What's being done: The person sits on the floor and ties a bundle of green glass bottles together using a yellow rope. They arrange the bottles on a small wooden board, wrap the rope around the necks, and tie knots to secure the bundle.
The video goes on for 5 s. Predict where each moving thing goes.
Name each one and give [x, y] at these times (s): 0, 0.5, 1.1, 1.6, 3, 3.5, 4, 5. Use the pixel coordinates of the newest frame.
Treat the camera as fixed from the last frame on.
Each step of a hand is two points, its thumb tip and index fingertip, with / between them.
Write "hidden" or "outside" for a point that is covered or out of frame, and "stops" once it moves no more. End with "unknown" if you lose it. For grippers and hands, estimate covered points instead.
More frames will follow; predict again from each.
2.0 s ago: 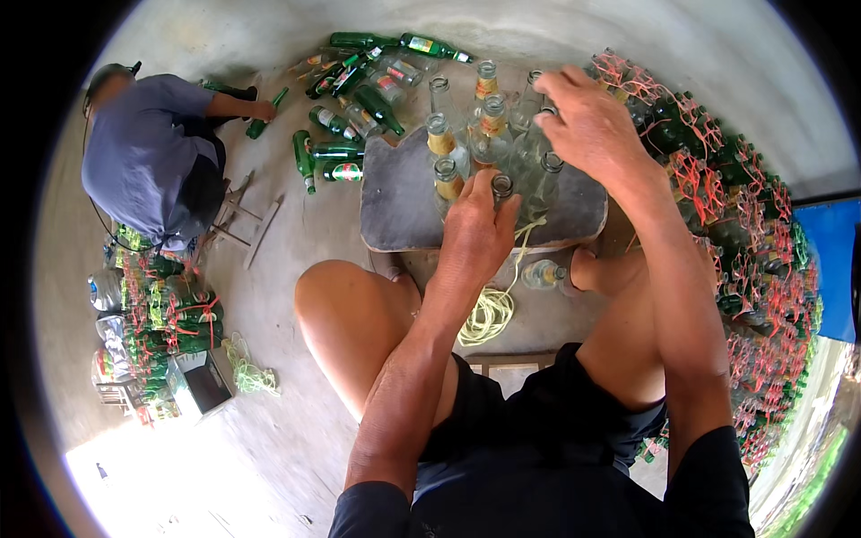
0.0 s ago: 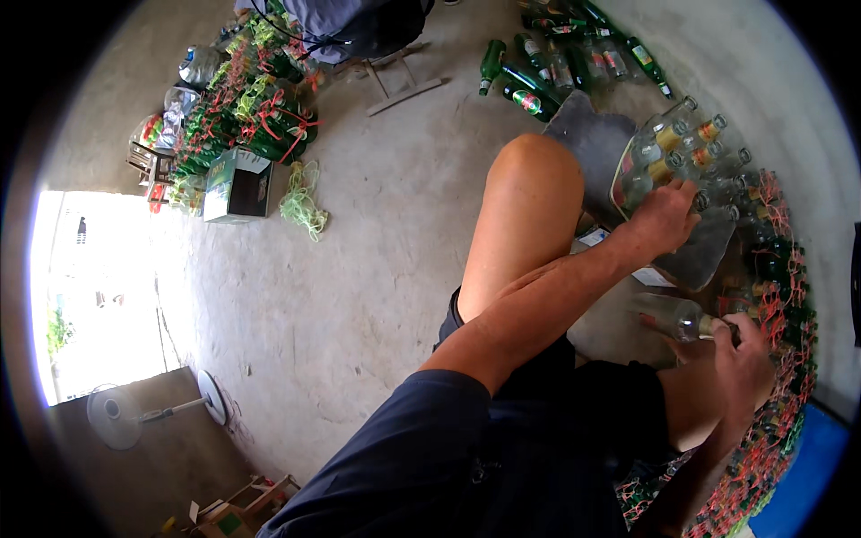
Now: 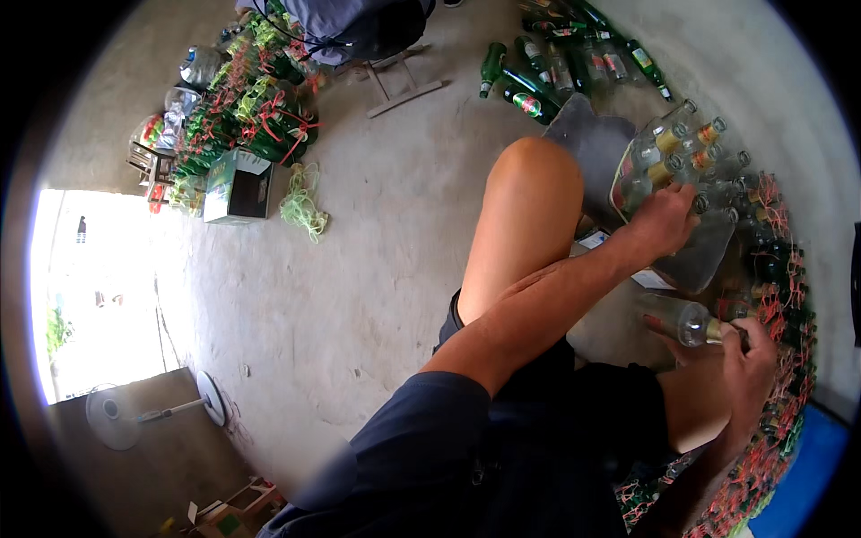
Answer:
clear glass bottle with gold neck foil: [679, 320] [801, 267] [770, 185] [749, 193] [694, 180] [692, 182] [693, 179] [700, 184]

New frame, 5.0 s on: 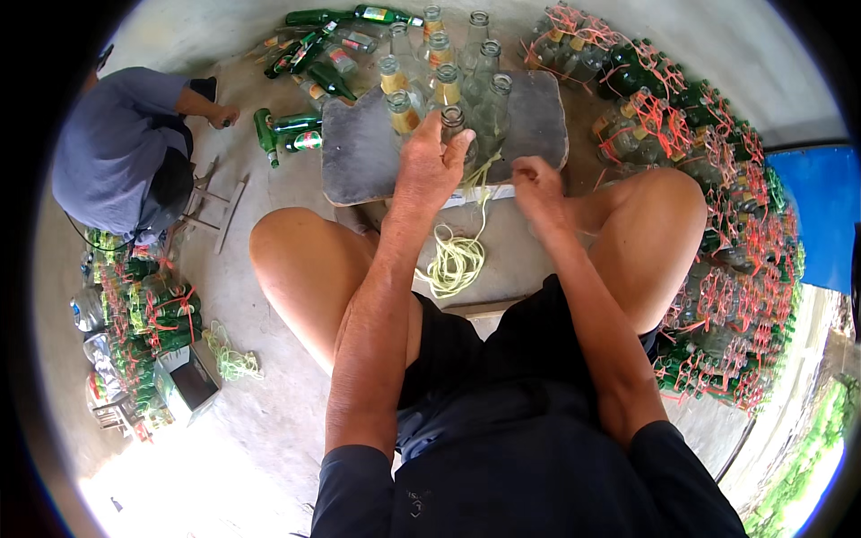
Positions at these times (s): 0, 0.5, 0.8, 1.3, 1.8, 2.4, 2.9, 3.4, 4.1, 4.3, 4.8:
yellow rope: [455, 262] [456, 259] [452, 262] [457, 261] [457, 262] [451, 263] [454, 260] [539, 180] [438, 224] stops
left hand: [469, 136]/[455, 125] [465, 134]/[455, 121] [470, 133]/[458, 118] [471, 137]/[457, 122] [472, 139]/[451, 117] [463, 147]/[444, 117] [451, 148]/[440, 132] [514, 146]/[478, 101] [510, 108]/[486, 85] stops
right hand: [513, 170]/[513, 163] [478, 194]/[480, 196] [491, 188]/[490, 197] [515, 175]/[510, 185] [535, 169]/[537, 179] [541, 150]/[548, 157] [544, 130]/[554, 136] [541, 110]/[554, 115] [518, 77]/[534, 77] [503, 71]/[525, 66] [506, 61]/[522, 61]

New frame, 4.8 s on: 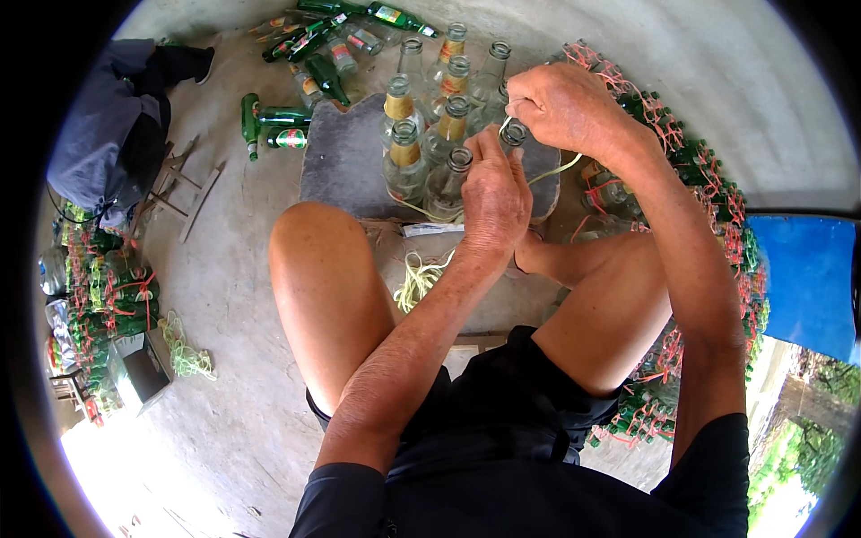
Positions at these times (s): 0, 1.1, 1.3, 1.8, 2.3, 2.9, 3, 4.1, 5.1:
yellow rope: [424, 276] [527, 230] [519, 245] [523, 244] [529, 234] [564, 230] [577, 233] [531, 112] [411, 94]
left hand: [514, 154]/[495, 128] [513, 153]/[494, 127] [513, 159]/[490, 124] [509, 211]/[498, 155] [517, 218]/[535, 203] [517, 207]/[520, 193] [512, 203]/[515, 190] [450, 192]/[469, 199] [397, 174]/[416, 179]
right hand: [523, 106]/[540, 109] [539, 166]/[547, 168] [540, 173]/[548, 177] [535, 203]/[542, 208] [547, 229]/[554, 239] [622, 270]/[619, 289] [653, 281]/[647, 302] [638, 61]/[640, 82] [435, 15]/[476, 6]

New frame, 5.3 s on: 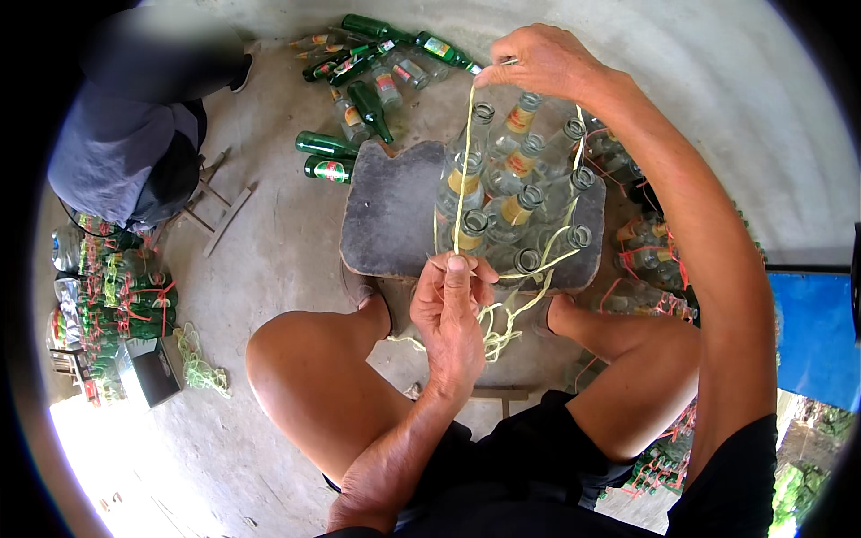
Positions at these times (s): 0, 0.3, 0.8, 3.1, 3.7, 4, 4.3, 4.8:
yellow rope: [464, 175] [461, 177] [457, 183] [484, 317] [534, 239] [565, 261] [585, 274] [585, 249]
green bottle with red and white label: [328, 168] [328, 168] [328, 168] [328, 168] [328, 166] [329, 165] [327, 156] [308, 127]
left hand: [455, 261]/[475, 267] [452, 255]/[472, 264] [447, 244]/[467, 256] [291, 213]/[301, 197] [349, 195]/[344, 168] [356, 169]/[352, 180] [350, 159]/[347, 171] [329, 141]/[320, 143]
right hand: [481, 82]/[521, 73] [479, 97]/[508, 85] [487, 97]/[504, 100] [625, 193]/[618, 187] [652, 228]/[642, 220] [657, 237]/[647, 221] [665, 242]/[659, 230] [646, 214]/[644, 202]

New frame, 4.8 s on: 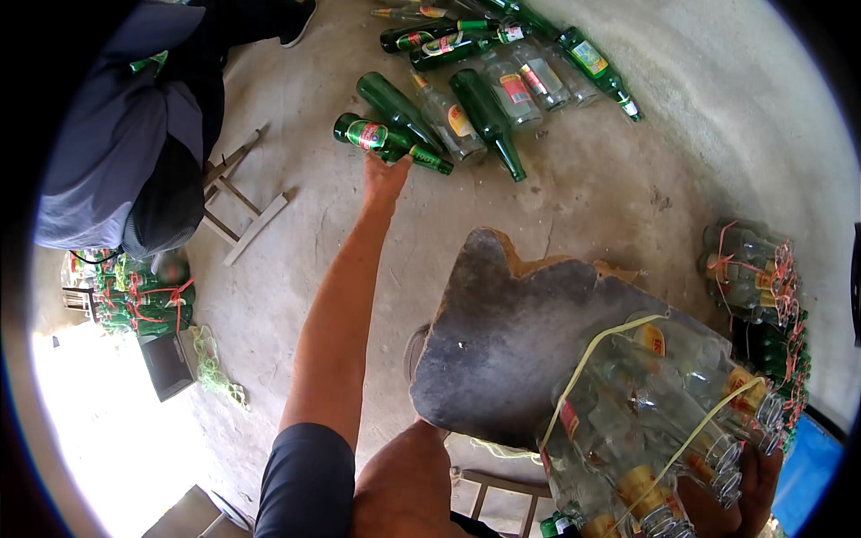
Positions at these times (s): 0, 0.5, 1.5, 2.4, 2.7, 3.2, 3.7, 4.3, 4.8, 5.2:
green bottle with red and white label: [381, 140] [382, 120] [300, 53] [300, 53] [300, 53] hidden hidden hidden hidden hidden
plain green glass bottle: [396, 109] [396, 109] [396, 109] [396, 109] [396, 109] [396, 109] [396, 109] [311, 124] [336, 112] [334, 100]
dark green glass bottle: [484, 116] [484, 116] [484, 116] [434, 106] [425, 104] [407, 97] [395, 99] stops
clear bottle with red and yellow label: [451, 122] [451, 122] [451, 122] [405, 130] [395, 123] [378, 115] [362, 115] stops
left hand: [409, 152]/[395, 149] [404, 142]/[382, 131] [409, 142]/[402, 130] [458, 178]/[465, 165] [444, 175]/[452, 161] [420, 165]/[432, 156] [379, 150]/[383, 132] [347, 166]/[347, 158] [358, 169]/[362, 163] [351, 158]/[355, 141]

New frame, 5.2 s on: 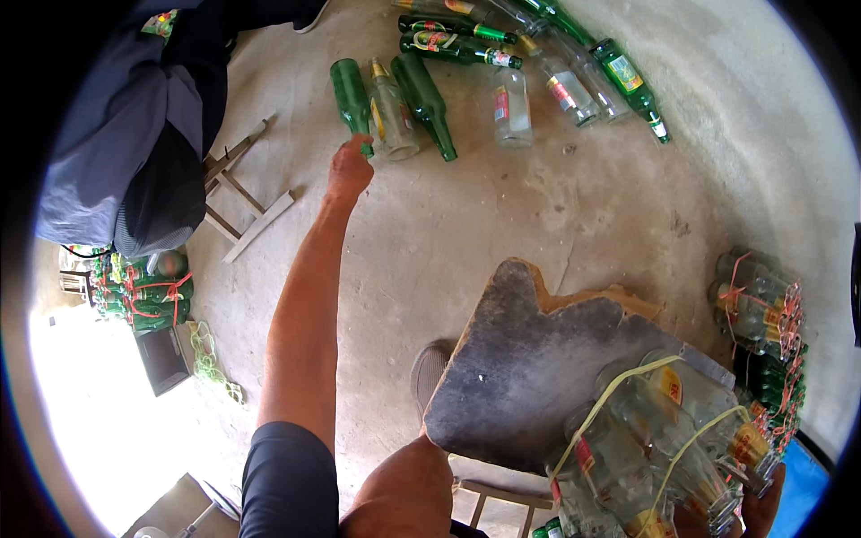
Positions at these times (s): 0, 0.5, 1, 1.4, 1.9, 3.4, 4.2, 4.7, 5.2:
yellow rope: [673, 460] [675, 461] [676, 460] [675, 461] [674, 460] outside outside [590, 535] outside
plain green glass bottle: [351, 100] [339, 111] [327, 123] [330, 128] [339, 88] outside outside outside hidden
left hand: [363, 158]/[368, 141] [364, 165]/[367, 139] [372, 169]/[371, 146] [354, 186]/[356, 181] [320, 161]/[325, 144] [401, 496]/[410, 465] outside [664, 530]/[674, 519] [674, 529]/[686, 509]
right hand: [750, 476]/[758, 461] [748, 479]/[762, 459] [749, 478]/[763, 459] [750, 474]/[762, 457] [751, 465]/[759, 450] [745, 501]/[744, 494] [735, 482]/[730, 475] [733, 481]/[729, 472] [718, 491]/[718, 490]

